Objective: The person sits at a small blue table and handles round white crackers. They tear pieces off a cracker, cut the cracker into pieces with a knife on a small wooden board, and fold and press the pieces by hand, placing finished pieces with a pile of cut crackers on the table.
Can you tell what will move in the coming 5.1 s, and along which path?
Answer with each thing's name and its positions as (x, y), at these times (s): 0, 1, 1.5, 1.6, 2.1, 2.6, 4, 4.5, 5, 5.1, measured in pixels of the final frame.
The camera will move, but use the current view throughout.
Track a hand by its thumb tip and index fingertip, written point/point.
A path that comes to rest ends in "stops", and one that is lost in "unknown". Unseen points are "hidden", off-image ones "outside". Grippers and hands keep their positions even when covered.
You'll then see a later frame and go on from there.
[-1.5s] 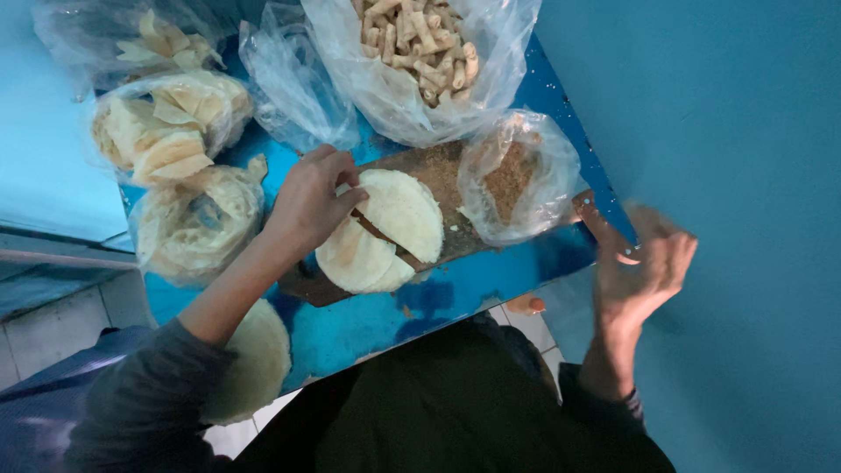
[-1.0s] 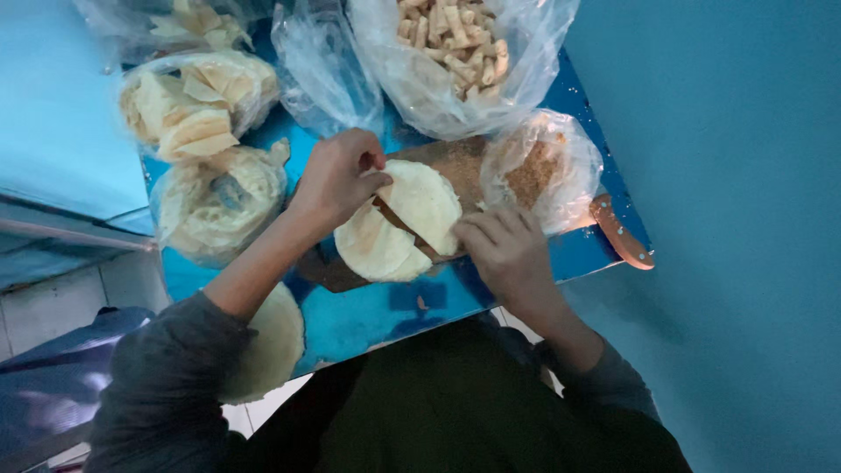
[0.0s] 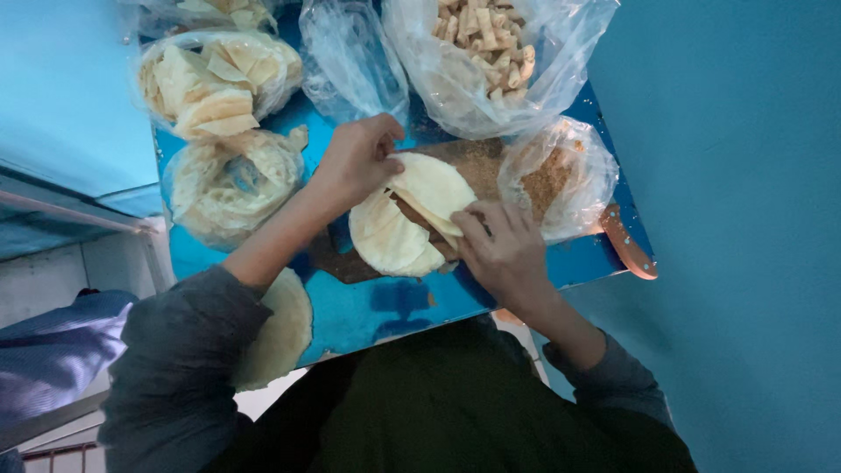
left hand: (399, 168)/(398, 139) (399, 171)/(399, 167) (384, 181)/(381, 175) (380, 183)/(384, 171) (376, 231)/(360, 218) (356, 224)/(355, 207) (379, 239)/(380, 223) (389, 230)/(389, 219) (382, 212)/(370, 202) (381, 209)/(369, 194)
right hand: (465, 238)/(459, 218) (480, 225)/(480, 211) (468, 249)/(459, 232) (465, 250)/(461, 231) (428, 278)/(424, 268) (424, 296)/(423, 278) (439, 303)/(428, 279) stops

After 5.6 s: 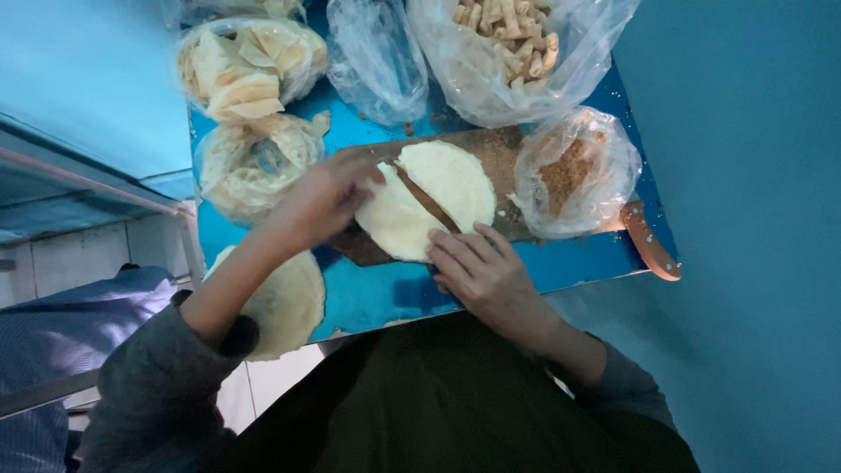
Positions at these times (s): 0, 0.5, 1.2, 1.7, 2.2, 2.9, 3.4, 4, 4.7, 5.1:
half-round white cracker piece: (396, 218) (398, 223) (400, 234) (403, 212) (433, 234) (325, 208) (282, 159) (379, 251) (411, 171) (444, 183)
left hand: (366, 197)/(379, 180) (386, 176)/(392, 149) (394, 208)/(385, 178) (399, 224)/(409, 148) (438, 208)/(394, 29) (207, 152)/(200, 18) (258, 227)/(281, 192) (313, 235)/(312, 235) (351, 179)/(353, 153) (416, 160)/(422, 135)
right hand: (442, 281)/(431, 248) (442, 283)/(429, 251) (446, 299)/(437, 266) (488, 275)/(487, 249) (436, 212)/(454, 80) (322, 201)/(262, 27) (335, 137)/(310, 24) (455, 293)/(439, 287) (461, 207)/(469, 168) (475, 224)/(478, 205)

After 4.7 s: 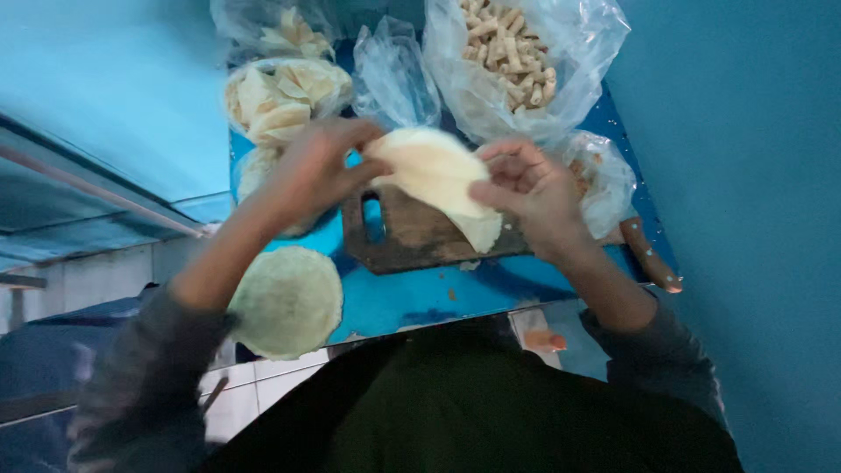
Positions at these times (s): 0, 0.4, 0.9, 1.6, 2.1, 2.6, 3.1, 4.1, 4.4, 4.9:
half-round white cracker piece: (428, 168) (457, 188) (456, 191) (463, 198) (468, 198) (481, 200) (490, 204) (494, 164) (450, 207) (453, 199)
knife with wooden handle: (631, 231) (631, 231) (631, 231) (631, 227) (662, 237) (717, 241) (700, 271) (599, 261) (575, 241) (550, 228)
left hand: (375, 176)/(378, 153) (432, 169)/(437, 148) (426, 171)/(426, 150) (432, 177)/(434, 154) (438, 185)/(419, 164) (452, 190)/(436, 171) (468, 192)/(463, 170) (474, 172)/(444, 127) (432, 219)/(407, 186) (444, 229)/(432, 163)
right hand: (473, 197)/(480, 163) (485, 221)/(488, 204) (481, 219)/(478, 204) (638, 257)/(663, 234) (690, 278)/(682, 256) (756, 316)/(739, 299) (748, 349)/(708, 317) (674, 324)/(632, 298) (650, 301)/(607, 279) (589, 272)/(582, 247)

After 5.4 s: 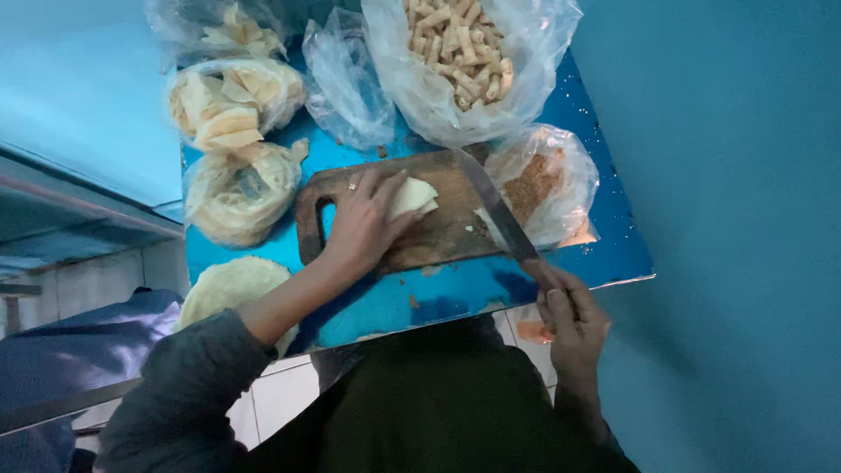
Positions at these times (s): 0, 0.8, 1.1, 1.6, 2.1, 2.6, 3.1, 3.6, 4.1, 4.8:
half-round white cracker piece: (409, 198) (405, 206) (388, 211) (378, 217) (379, 222) (369, 221) (365, 204) (369, 197) (372, 189) (373, 179)
knife with wooden handle: (513, 234) (493, 241) (481, 243) (469, 250) (470, 247) (403, 245) (387, 226) (393, 218) (388, 206) (392, 209)
left hand: (416, 216)/(406, 171) (403, 230)/(405, 183) (398, 230)/(378, 163) (366, 252)/(358, 241) (371, 240)/(353, 212) (343, 226)/(329, 214) (334, 213)/(319, 208) (334, 206)/(323, 202) (335, 199)/(325, 197) (333, 216)/(376, 168)
right hand: (551, 291)/(544, 264) (538, 299)/(529, 271) (530, 302)/(519, 275) (520, 307)/(509, 281) (519, 305)/(507, 277) (447, 297)/(447, 260) (426, 281)/(427, 243) (430, 274)/(424, 230) (427, 260)/(419, 214) (427, 264)/(419, 217)

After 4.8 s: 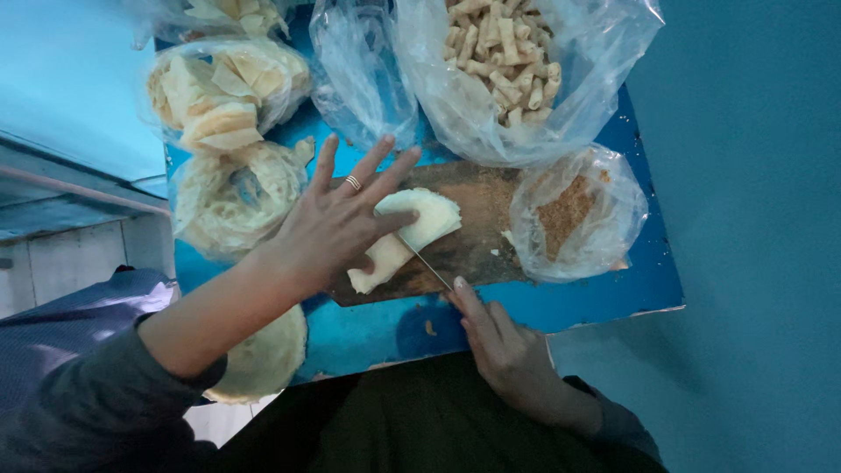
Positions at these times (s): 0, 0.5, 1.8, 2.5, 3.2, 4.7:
half-round white cracker piece: (409, 233) (395, 233) (396, 286) (394, 304) (403, 305) (358, 332)
knife with wooden handle: (428, 267) (408, 261) (442, 314) (645, 276) (632, 296) (619, 298)
left hand: (360, 274)/(412, 221) (344, 272)/(401, 221) (346, 319)/(391, 270) (346, 337)/(412, 290) (368, 340)/(421, 298) (334, 373)/(332, 286)
right hand: (467, 332)/(462, 282) (436, 317)/(423, 271) (501, 420)/(493, 376) (653, 351)/(676, 328) (653, 329)/(676, 300) (377, 277)/(362, 256)

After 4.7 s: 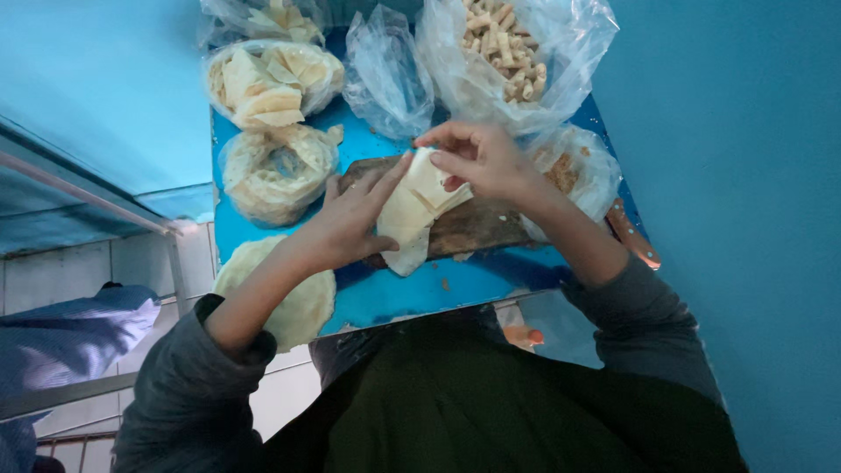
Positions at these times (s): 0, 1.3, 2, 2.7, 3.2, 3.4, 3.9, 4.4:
half-round white cracker piece: (418, 208) (394, 205) (392, 207) (386, 209) (392, 193) (386, 198) (411, 201) (423, 206)
left hand: (394, 250)/(407, 154) (301, 369)/(294, 346) (307, 353)/(302, 333) (351, 337)/(349, 314) (375, 329)/(373, 305) (369, 321)/(368, 298) (359, 257)/(332, 228) (406, 232)/(372, 224)
right hand: (436, 159)/(422, 147) (436, 199)/(424, 181) (424, 201)/(418, 182) (417, 213)/(412, 185) (397, 252)/(392, 244) (390, 224)/(385, 207) (439, 180)/(434, 158) (442, 199)/(437, 162)

